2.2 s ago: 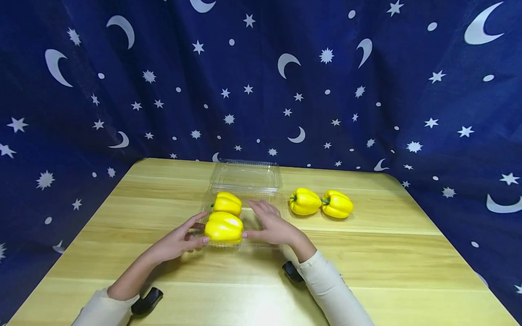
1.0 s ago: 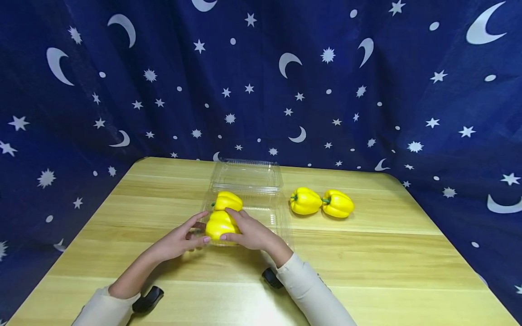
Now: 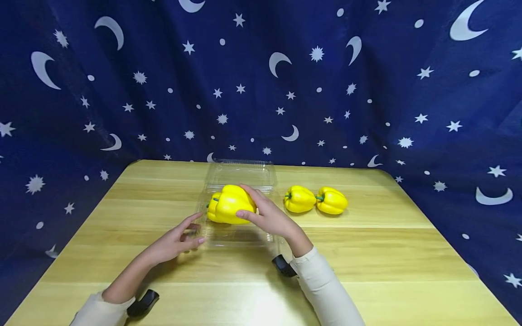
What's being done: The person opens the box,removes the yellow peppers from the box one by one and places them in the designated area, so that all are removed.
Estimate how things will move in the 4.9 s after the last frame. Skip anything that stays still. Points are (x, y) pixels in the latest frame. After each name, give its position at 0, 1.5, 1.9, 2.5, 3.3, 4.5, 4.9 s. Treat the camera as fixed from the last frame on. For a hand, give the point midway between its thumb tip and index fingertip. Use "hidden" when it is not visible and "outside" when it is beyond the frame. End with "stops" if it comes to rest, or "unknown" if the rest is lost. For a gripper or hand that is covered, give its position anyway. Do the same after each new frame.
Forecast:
yellow bell pepper: (235, 205) (291, 210) (304, 207) (308, 217) (305, 220) hidden hidden
right hand: (242, 200) (299, 207) (314, 205) (315, 214) (311, 217) unknown

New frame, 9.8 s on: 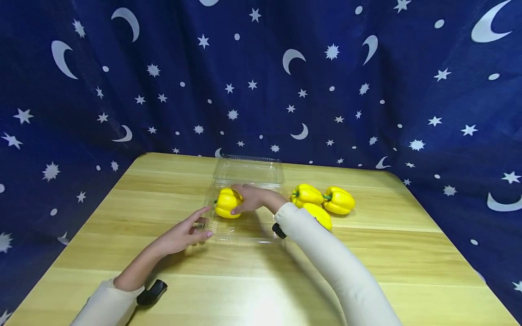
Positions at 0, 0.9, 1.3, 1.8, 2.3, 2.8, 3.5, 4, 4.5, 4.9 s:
yellow bell pepper: (229, 203) (233, 205) (239, 201) (248, 201) (268, 203) (286, 204) (307, 205) (332, 204) (350, 212) (355, 215)
right hand: (235, 201) (236, 204) (243, 199) (253, 200) (272, 203) (290, 202) (314, 204) (340, 204) (361, 211) (366, 214)

